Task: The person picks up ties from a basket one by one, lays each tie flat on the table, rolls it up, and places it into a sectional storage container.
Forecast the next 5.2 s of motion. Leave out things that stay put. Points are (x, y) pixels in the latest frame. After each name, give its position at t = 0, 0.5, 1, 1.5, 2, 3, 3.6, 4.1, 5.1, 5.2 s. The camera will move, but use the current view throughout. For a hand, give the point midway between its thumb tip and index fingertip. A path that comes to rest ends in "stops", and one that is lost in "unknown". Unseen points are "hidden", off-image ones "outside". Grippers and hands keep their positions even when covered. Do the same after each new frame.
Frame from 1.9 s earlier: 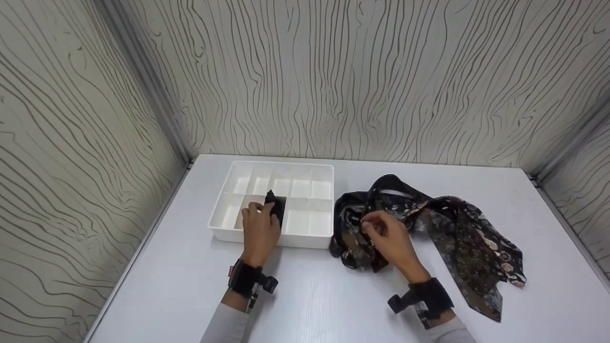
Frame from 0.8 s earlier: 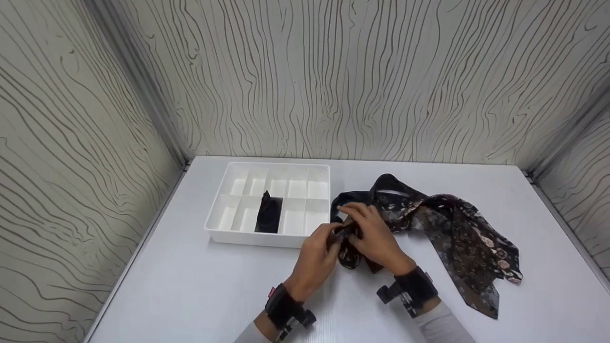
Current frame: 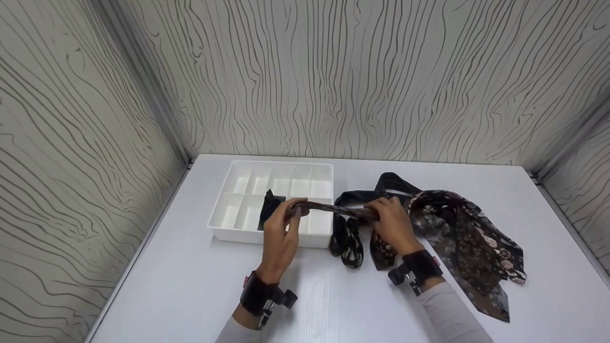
brown tie with grey-blue flowers: (348, 212) (345, 209) (351, 213) (353, 196) (347, 215) (333, 217) (334, 202) (328, 213) (320, 236) (321, 245)
left hand: (310, 213) (282, 206) (276, 212) (277, 214) (268, 210) (242, 209) (233, 209) (216, 210) (205, 232) (205, 234)
right hand: (377, 221) (382, 222) (387, 211) (397, 199) (383, 223) (378, 224) (392, 205) (395, 217) (395, 252) (399, 267)

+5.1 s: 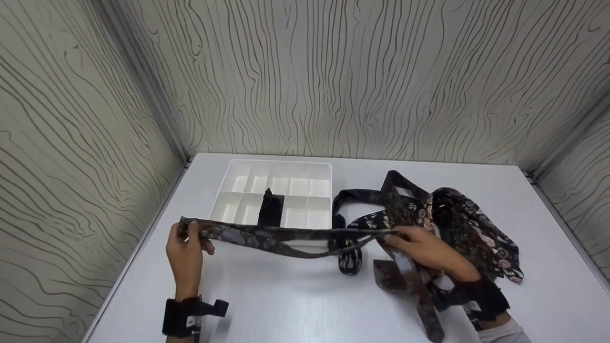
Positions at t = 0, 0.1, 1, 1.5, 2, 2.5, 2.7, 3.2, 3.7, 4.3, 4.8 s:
brown tie with grey-blue flowers: (319, 234) (320, 243) (330, 293) (328, 289) (328, 290) (329, 292) (331, 292) (338, 292) (341, 289) (381, 294) (386, 296)
left hand: (205, 230) (204, 232) (199, 256) (200, 268) (200, 272) (200, 274) (202, 273) (221, 269) (242, 268) (254, 271) (267, 282)
right hand: (394, 250) (398, 265) (458, 325) (460, 330) (456, 333) (464, 320) (440, 313) (370, 314) (356, 312) (323, 300) (317, 303)

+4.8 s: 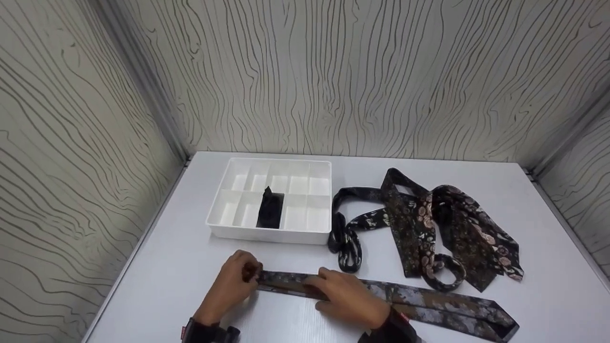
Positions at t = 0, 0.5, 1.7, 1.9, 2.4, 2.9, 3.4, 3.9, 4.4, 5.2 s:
left hand: (267, 280) (265, 288) (282, 290) (282, 288) (289, 294) (296, 295) (301, 299) (307, 301) (316, 302) (318, 304)
right hand: (317, 301) (283, 300) (283, 291) (286, 292) (291, 296) (297, 297) (303, 298) (308, 299) (313, 300) (326, 303)

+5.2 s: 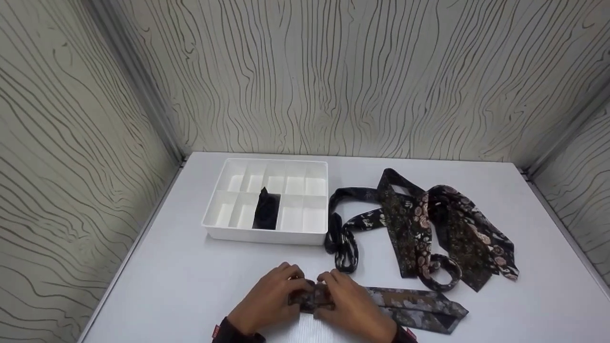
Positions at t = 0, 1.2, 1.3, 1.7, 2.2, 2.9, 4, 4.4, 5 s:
brown tie with grey-blue flowers: (383, 301) (374, 297) (374, 297) (324, 299) (322, 301) (327, 297) stops
left hand: (314, 305) (321, 308) (324, 309) (324, 310) (328, 308) (335, 306) stops
right hand: (322, 304) (323, 307) (323, 307) (324, 307) (329, 309) (328, 303) (336, 307) stops

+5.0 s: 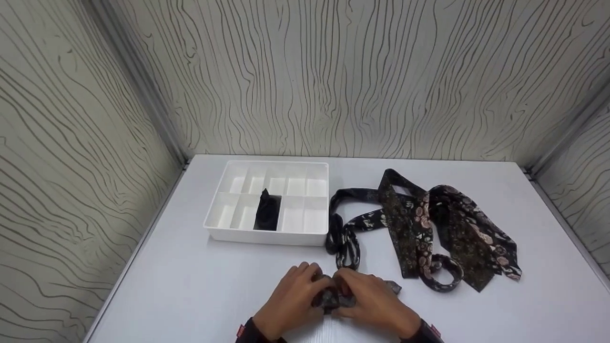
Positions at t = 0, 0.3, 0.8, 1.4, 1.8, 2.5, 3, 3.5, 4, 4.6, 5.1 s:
brown tie with grey-blue flowers: (331, 298) (331, 298) (336, 298) (335, 299) (333, 299) (333, 300) (334, 298) (324, 279) (306, 248) (295, 210) (290, 204)
left hand: (336, 303) (338, 306) (342, 305) (344, 306) (343, 305) (348, 307) (341, 295) (333, 281) (317, 253) (305, 213) (299, 208)
right hand: (339, 306) (338, 304) (342, 305) (344, 305) (343, 307) (343, 305) (347, 302) (343, 285) (336, 241) (333, 224) (333, 224)

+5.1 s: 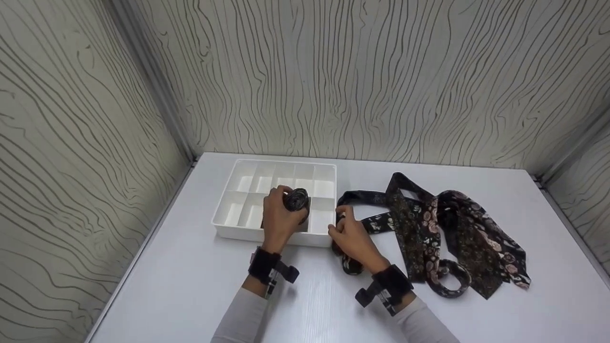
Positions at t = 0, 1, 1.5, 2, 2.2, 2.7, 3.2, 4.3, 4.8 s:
dark olive speckled tie: (408, 233) (408, 233) (408, 233) (408, 233) (408, 233) (407, 233) (394, 222) (364, 226) (362, 228)
left hand: (306, 208) (309, 213) (310, 214) (308, 218) (309, 225) (341, 254) (389, 272) (302, 234) (270, 240)
right hand: (340, 226) (339, 227) (339, 227) (355, 232) (384, 237) (418, 249) (392, 241) (427, 241) (436, 233)

